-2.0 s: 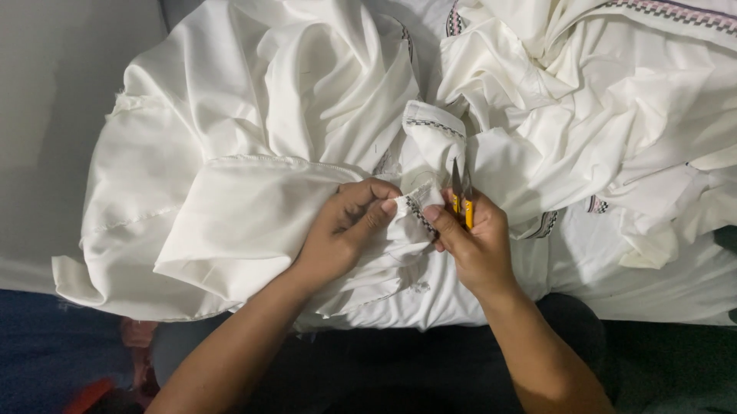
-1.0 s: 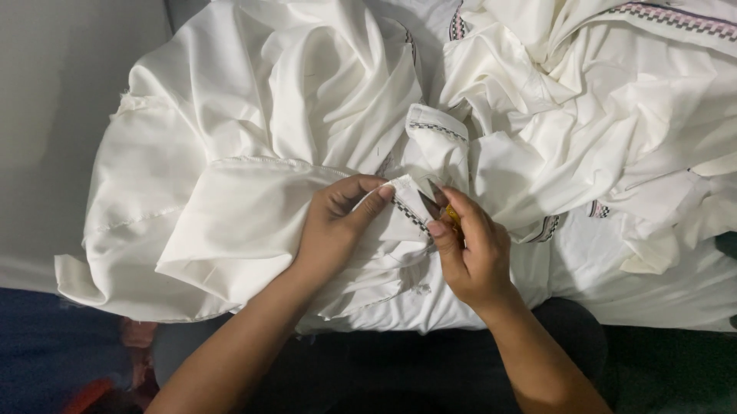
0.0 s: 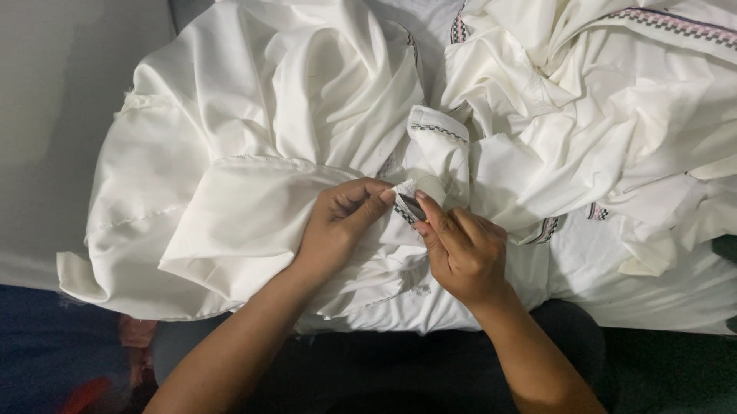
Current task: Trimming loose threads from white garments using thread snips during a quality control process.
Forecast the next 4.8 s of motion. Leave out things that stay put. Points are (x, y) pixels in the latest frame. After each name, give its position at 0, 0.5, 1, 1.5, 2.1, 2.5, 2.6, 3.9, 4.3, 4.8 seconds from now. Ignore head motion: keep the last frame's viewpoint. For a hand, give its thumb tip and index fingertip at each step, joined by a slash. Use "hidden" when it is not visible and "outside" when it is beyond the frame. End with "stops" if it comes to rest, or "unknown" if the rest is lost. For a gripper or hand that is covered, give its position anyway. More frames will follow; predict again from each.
yellow thread snips: (417, 210) (424, 203) (422, 205) (432, 209) (425, 206) (434, 206) (426, 209) (435, 206) (515, 199) (497, 188)
left hand: (390, 188)/(404, 195) (393, 185)/(406, 183) (396, 192)/(405, 186) (396, 193)/(406, 185) (398, 196)/(408, 185) (395, 192)/(404, 184) (393, 191)/(400, 184) (392, 189)/(402, 193) (417, 210)/(421, 211) (401, 197)/(400, 196)
right hand: (418, 222)/(416, 193) (424, 219)/(428, 189) (421, 217)/(424, 190) (428, 221)/(431, 193) (424, 217)/(426, 189) (434, 216)/(434, 189) (426, 219)/(429, 192) (432, 215)/(431, 191) (477, 195)/(473, 200) (468, 194)/(470, 201)

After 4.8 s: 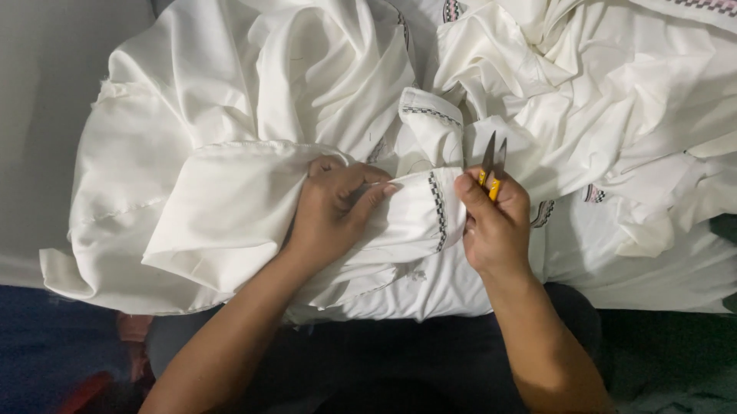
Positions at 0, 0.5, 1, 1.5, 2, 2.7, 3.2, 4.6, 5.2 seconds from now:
yellow thread snips: (491, 173) (507, 165) (502, 168) (538, 151) (535, 153) (543, 150) (547, 151) (549, 149) (553, 142)
white garment with patterned cuffs: (258, 163) (267, 158) (268, 159) (278, 160) (276, 161) (279, 160) (277, 162) (271, 156) (270, 159)
left hand: (391, 184)/(391, 183) (403, 208)/(392, 199) (428, 232)/(426, 229) (421, 249)/(413, 238) (405, 225)/(406, 227) (420, 230)/(429, 213) (424, 239)/(418, 239) (316, 208)/(310, 199) (360, 205)/(377, 197)
right hand: (461, 180)/(464, 187) (477, 169)/(474, 182) (472, 174)/(467, 188) (511, 153)/(508, 165) (505, 153)/(502, 163) (513, 149)/(509, 160) (518, 151)/(513, 161) (521, 148)/(522, 152) (525, 144)/(525, 157)

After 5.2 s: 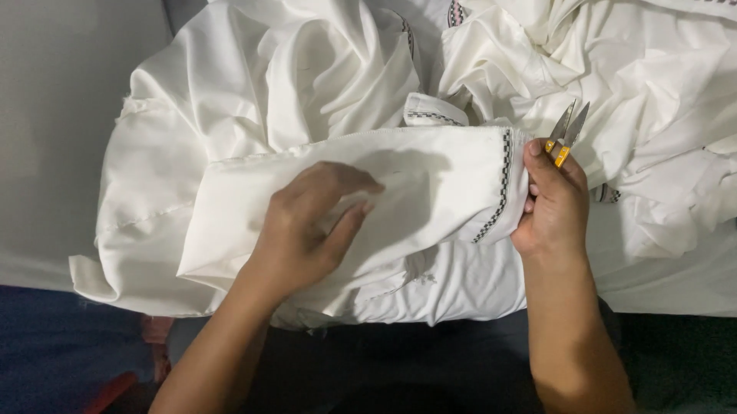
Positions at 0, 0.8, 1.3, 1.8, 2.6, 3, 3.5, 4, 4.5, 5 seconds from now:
yellow thread snips: (562, 141) (557, 143) (550, 145) (544, 146) (459, 192) (447, 191) (453, 177) (457, 184) (437, 194) (441, 200)
left hand: (366, 207)/(381, 199) (383, 184)/(383, 187) (372, 176)/(371, 147) (332, 135)/(332, 140) (378, 175)/(375, 176) (283, 127)/(300, 142) (374, 195)/(377, 190) (397, 239)/(420, 231) (410, 206)/(402, 175) (403, 203)/(402, 203)
right hand: (533, 144)/(533, 157) (527, 147)/(525, 157) (521, 146)/(517, 158) (516, 151)/(511, 161) (433, 206)/(432, 190) (420, 199)/(421, 198) (417, 194)/(425, 159) (426, 202)/(427, 186) (421, 210)/(415, 192) (402, 228)/(432, 179)

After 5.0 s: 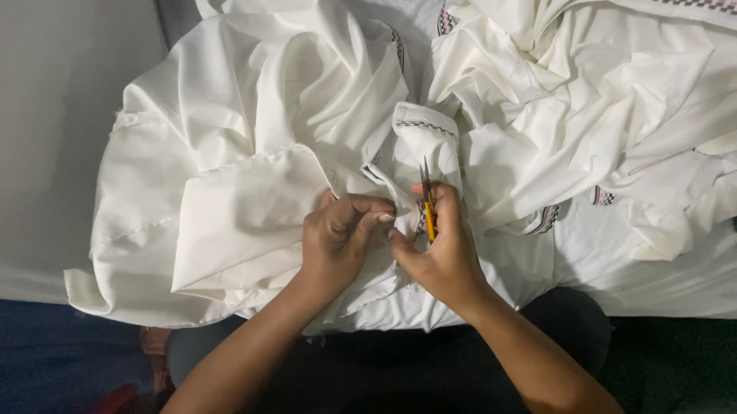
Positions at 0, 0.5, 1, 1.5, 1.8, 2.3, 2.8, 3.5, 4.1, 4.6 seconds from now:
yellow thread snips: (428, 206) (454, 174) (397, 199) (428, 181) (460, 165) (445, 177) (435, 188) (418, 252) (418, 244) (415, 237)
left hand: (389, 210)/(389, 210) (431, 329)/(402, 304) (403, 226)/(407, 222) (398, 247)/(400, 251) (406, 369)/(406, 372) (398, 222)/(387, 207) (387, 207)/(385, 211) (376, 196)/(377, 203) stops
right hand: (391, 235)/(419, 185) (448, 208)/(433, 180) (410, 238)/(386, 215) (434, 215)/(411, 184) (466, 194)/(448, 165) (454, 208)/(433, 173) (436, 224)/(417, 186) (428, 243)/(393, 245) (417, 227)/(394, 249) (415, 219)/(401, 243)

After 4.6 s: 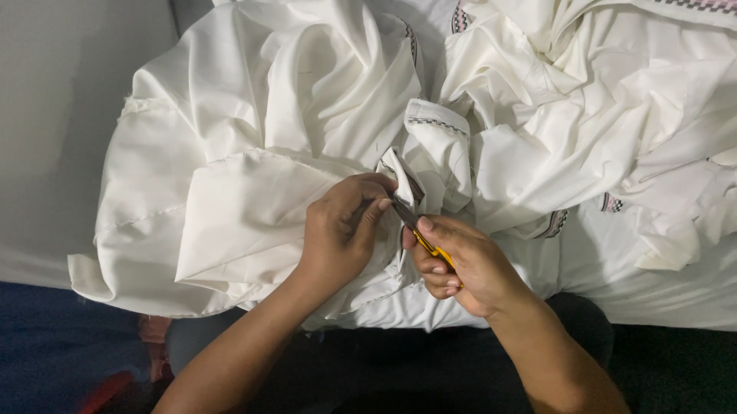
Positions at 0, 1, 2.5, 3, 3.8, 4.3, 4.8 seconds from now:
yellow thread snips: (424, 236) (457, 190) (437, 236) (451, 212) (441, 225) (452, 206) (478, 190)
left hand: (387, 193)/(388, 203) (425, 286)/(416, 293) (403, 213)/(396, 186) (389, 204)/(400, 178) (390, 250)/(416, 173) (408, 227)/(414, 169) (384, 202)/(382, 194)
right hand: (425, 218)/(409, 241) (439, 199)/(437, 198) (403, 235)/(407, 221) (420, 213)/(424, 198) (402, 226)/(427, 203) (429, 204)/(432, 212) (451, 188)/(455, 202)

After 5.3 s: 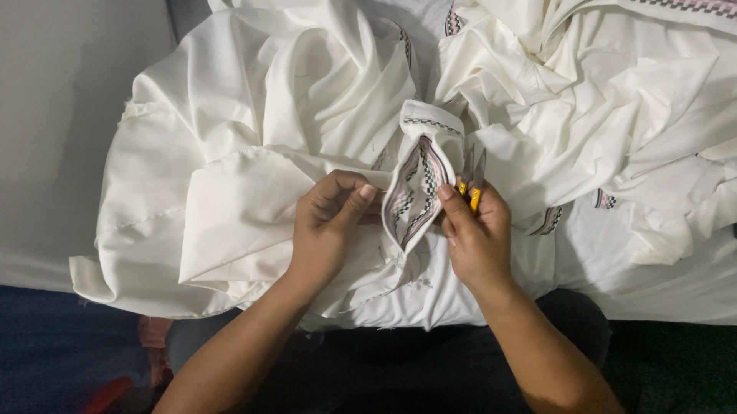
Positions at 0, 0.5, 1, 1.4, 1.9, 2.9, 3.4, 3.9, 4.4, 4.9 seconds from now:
yellow thread snips: (471, 189) (469, 185) (460, 221) (465, 226) (444, 205) (410, 208) (434, 222) (543, 166) (557, 163) (485, 183)
left hand: (371, 186)/(375, 192) (427, 250)/(425, 219) (390, 210)/(404, 209) (396, 213)/(411, 209) (388, 203)/(394, 206) (385, 204)/(390, 219) (410, 222)/(404, 211) (342, 184)/(347, 173) (246, 124)/(243, 131) (398, 205)/(402, 191)
right hand: (446, 186)/(450, 197) (446, 181)/(450, 195) (422, 225)/(426, 203) (426, 218)/(427, 217) (437, 215)/(426, 191) (409, 219)/(412, 197) (412, 227)/(420, 196) (514, 165)/(510, 168) (529, 161)/(522, 166) (464, 189)/(454, 189)

